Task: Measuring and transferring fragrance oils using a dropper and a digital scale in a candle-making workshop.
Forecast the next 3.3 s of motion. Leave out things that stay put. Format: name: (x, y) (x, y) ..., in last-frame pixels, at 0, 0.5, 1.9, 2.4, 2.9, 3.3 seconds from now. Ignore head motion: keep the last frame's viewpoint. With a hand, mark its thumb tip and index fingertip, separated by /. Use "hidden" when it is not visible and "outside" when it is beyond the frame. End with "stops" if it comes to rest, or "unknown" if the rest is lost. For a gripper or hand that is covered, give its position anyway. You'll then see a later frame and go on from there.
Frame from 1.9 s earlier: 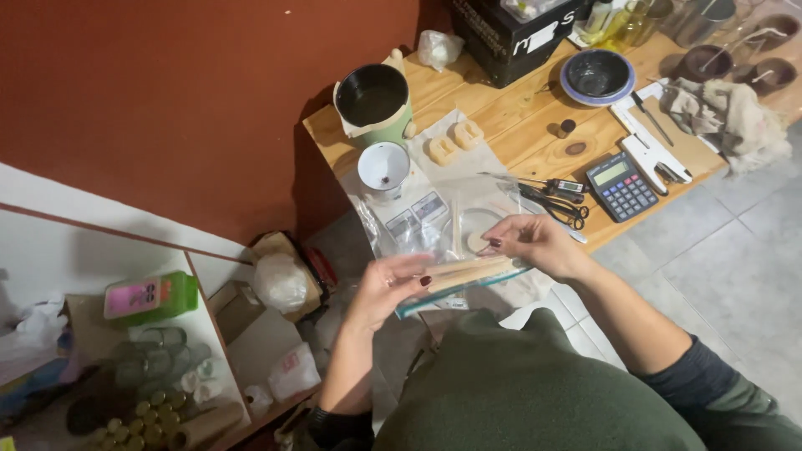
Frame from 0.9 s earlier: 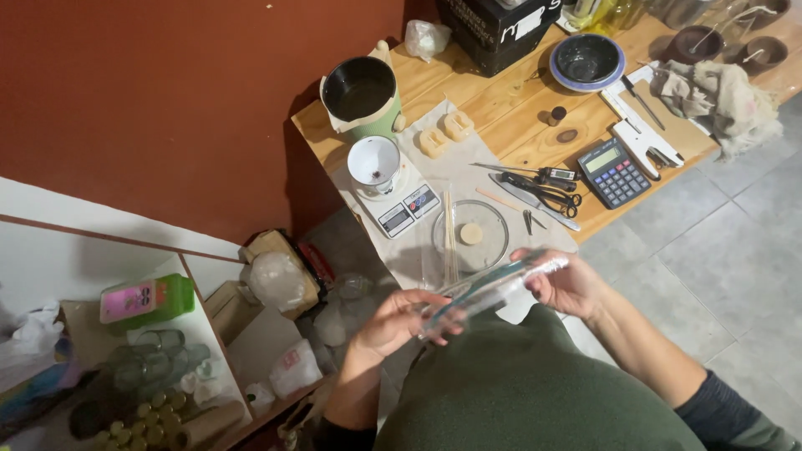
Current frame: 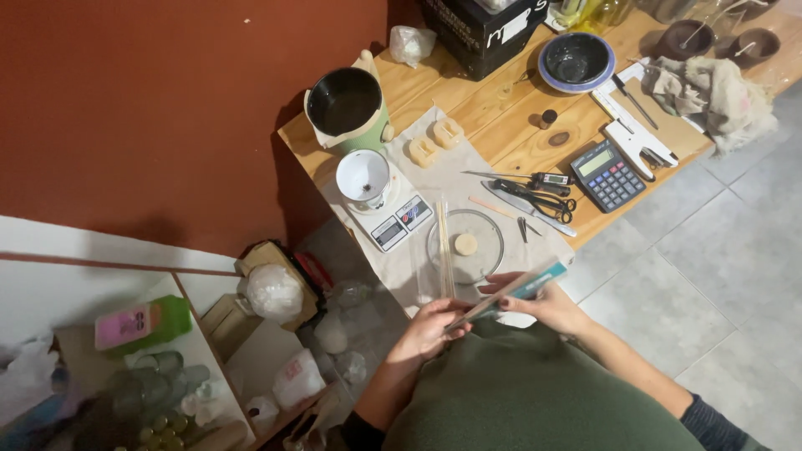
teal packet of wooden sticks: (509, 293) (551, 295) (525, 215) (484, 241) (477, 253) (458, 303)
clear bag of wooden skewers: (444, 251) (444, 251) (446, 296) (458, 303) (451, 282) hidden
left hand: (461, 312)/(469, 307) (431, 213)/(434, 193) (456, 264)/(452, 257) (467, 265)/(462, 261) (466, 265)/(460, 260) (467, 302)/(428, 245)
right hand: (505, 313)/(489, 281) (552, 299)/(541, 280) (519, 216)/(514, 205) (480, 235)/(489, 184) (491, 284)/(475, 209) (464, 271)/(466, 268)

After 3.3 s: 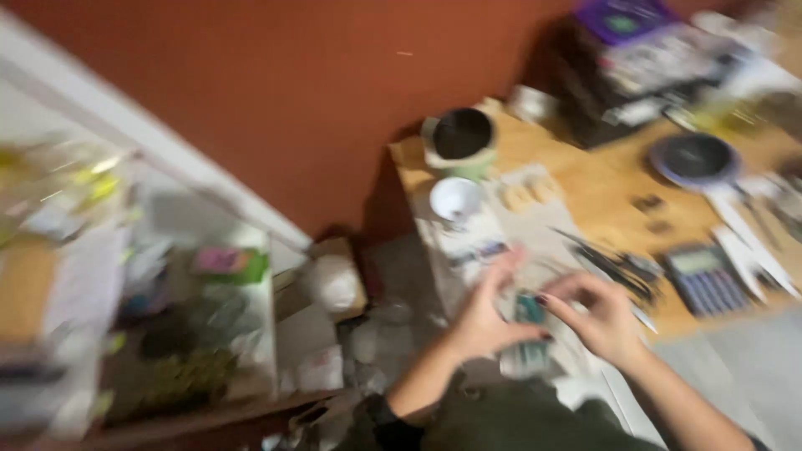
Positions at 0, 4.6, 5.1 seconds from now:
clear plastic dropper: hidden (63, 128) (489, 220)
right hand: (546, 300)/(549, 298) (90, 104)/(92, 102) (533, 232)/(525, 235)

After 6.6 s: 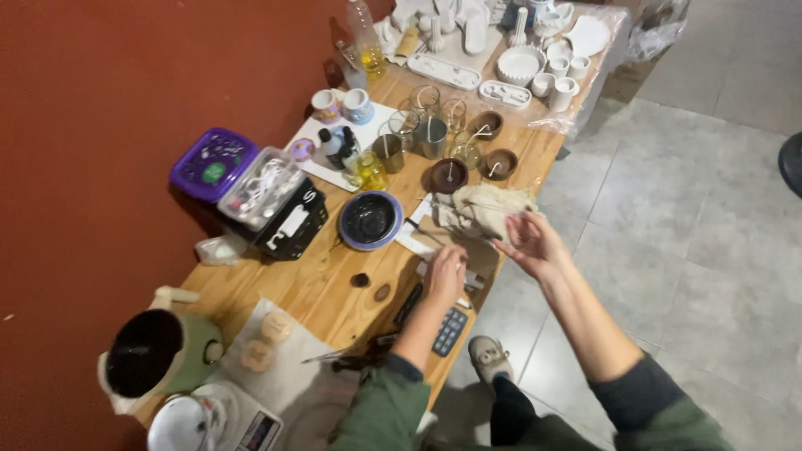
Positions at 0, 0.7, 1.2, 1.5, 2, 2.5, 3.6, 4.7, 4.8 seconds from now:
clear plastic dropper: (504, 209) (489, 186) (467, 181) (398, 280) (360, 313) (368, 318) (384, 270) (362, 344) (365, 342)
small stained white cloth: (479, 210) (475, 196) (396, 289) (394, 360) (401, 376) (400, 363) (390, 373) (394, 379) (394, 380)
left hand: (464, 264)/(463, 253) (448, 211)/(447, 211) (364, 305)/(379, 273) (366, 356)/(376, 321) (388, 364)/(393, 352) (387, 359)/(388, 354) (367, 378)/(370, 345) (377, 367)/(386, 361) (381, 368)/(386, 364)
right hand: (529, 213)/(530, 216) (515, 177)/(512, 177) (488, 165)/(487, 165) (405, 260)/(399, 254) (369, 338)/(360, 326) (367, 346)/(366, 342) (388, 292)/(384, 296) (360, 367)/(360, 364) (362, 364)/(363, 361)

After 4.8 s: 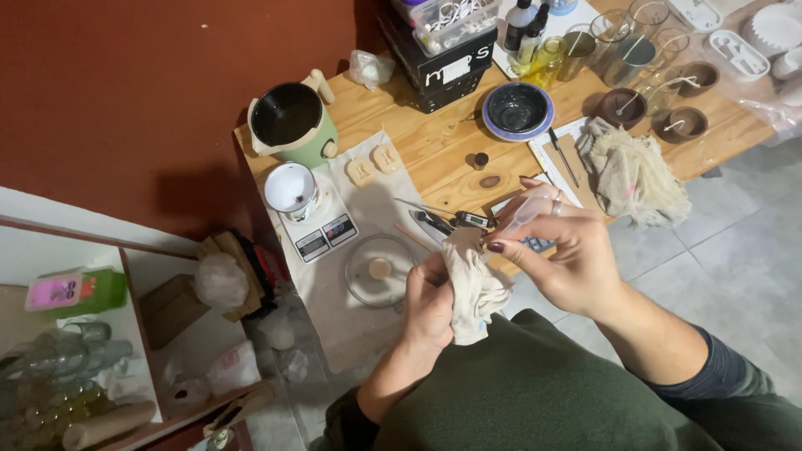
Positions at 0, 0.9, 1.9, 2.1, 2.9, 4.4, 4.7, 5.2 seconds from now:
clear plastic dropper: (509, 228) (581, 174) (561, 186) (560, 195) (503, 198) (569, 173) (550, 191) (547, 206)
small stained white cloth: (472, 286) (458, 289) (449, 262) (445, 265) (474, 269) (451, 267) (469, 273) (472, 267)
left hand: (467, 269)/(473, 267) (446, 271)/(456, 259) (407, 251)/(443, 227) (426, 261)/(441, 240) (471, 269)/(468, 237) (424, 261)/(430, 238) (441, 261)/(454, 238) (441, 256)/(457, 240)
right hand: (495, 248)/(496, 245) (572, 190)/(563, 186) (569, 191)/(553, 193) (569, 200)/(551, 198) (493, 228)/(490, 225) (565, 188)/(554, 186) (527, 218)/(519, 206) (517, 220)/(520, 216)

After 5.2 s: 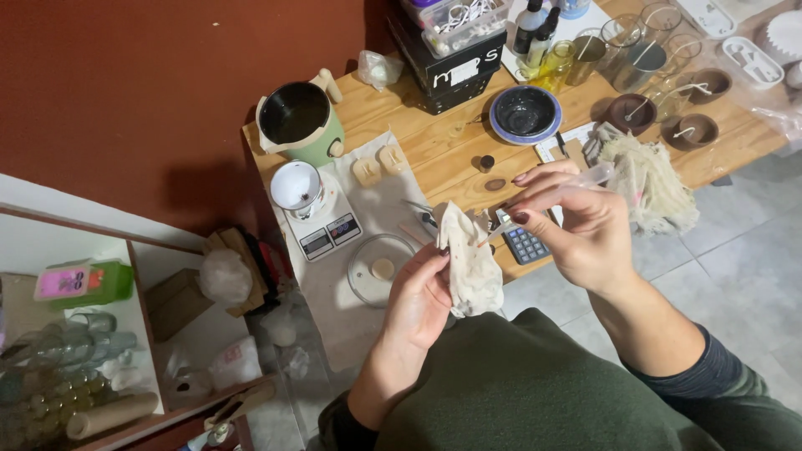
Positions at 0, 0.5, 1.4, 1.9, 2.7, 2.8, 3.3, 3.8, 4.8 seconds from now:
clear plastic dropper: (545, 204) (535, 200) (517, 200) (510, 251) (502, 242) (498, 239) (491, 204) (486, 225) (538, 255)
small stained white cloth: (471, 266) (464, 262) (468, 280) (456, 274) (470, 290) (468, 298) (475, 284) (472, 283) (468, 281)
left hand: (440, 254)/(456, 238) (435, 253)/(446, 240) (453, 253)/(452, 239) (440, 256)/(438, 249) (454, 273)/(444, 282) (443, 274)/(442, 284) (445, 268)/(455, 253) (472, 273)/(471, 266) (479, 277)/(469, 266)
right hand: (515, 218)/(517, 214) (517, 224)/(512, 214) (507, 218)/(502, 207) (501, 281)/(498, 272) (506, 274)/(502, 269) (501, 267)/(497, 265) (487, 231)/(480, 226) (478, 253)/(477, 239) (501, 266)/(509, 259)

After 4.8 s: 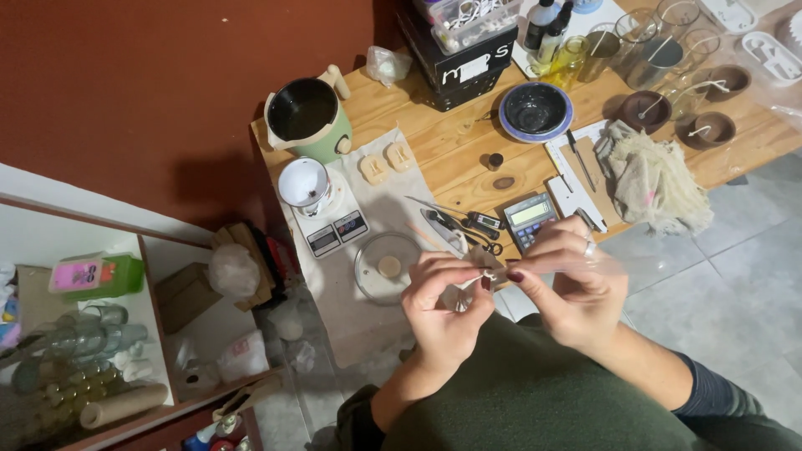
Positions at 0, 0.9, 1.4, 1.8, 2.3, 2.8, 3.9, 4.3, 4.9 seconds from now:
clear plastic dropper: (545, 266) (572, 209) (534, 244) (551, 249) (565, 240) (632, 204) (534, 244) (543, 241) (562, 243)
small stained white cloth: (474, 288) (505, 293) (499, 307) (503, 305) (503, 303) (500, 294) (510, 295) (510, 294) (505, 287)
left hand: (485, 284)/(476, 273) (455, 265)/(480, 261) (496, 292)/(489, 258) (498, 294)/(475, 268) (500, 292)/(476, 286) (481, 282)/(467, 263) (497, 285)/(479, 250) (493, 285)/(470, 255) (492, 284)/(465, 260)
right hand: (508, 275)/(516, 268) (530, 256)/(533, 250) (510, 283)/(517, 276) (512, 286)/(520, 280) (523, 278)/(528, 271) (577, 251)/(582, 257) (510, 270)/(517, 270) (508, 270)/(517, 269) (515, 269)/(524, 266)

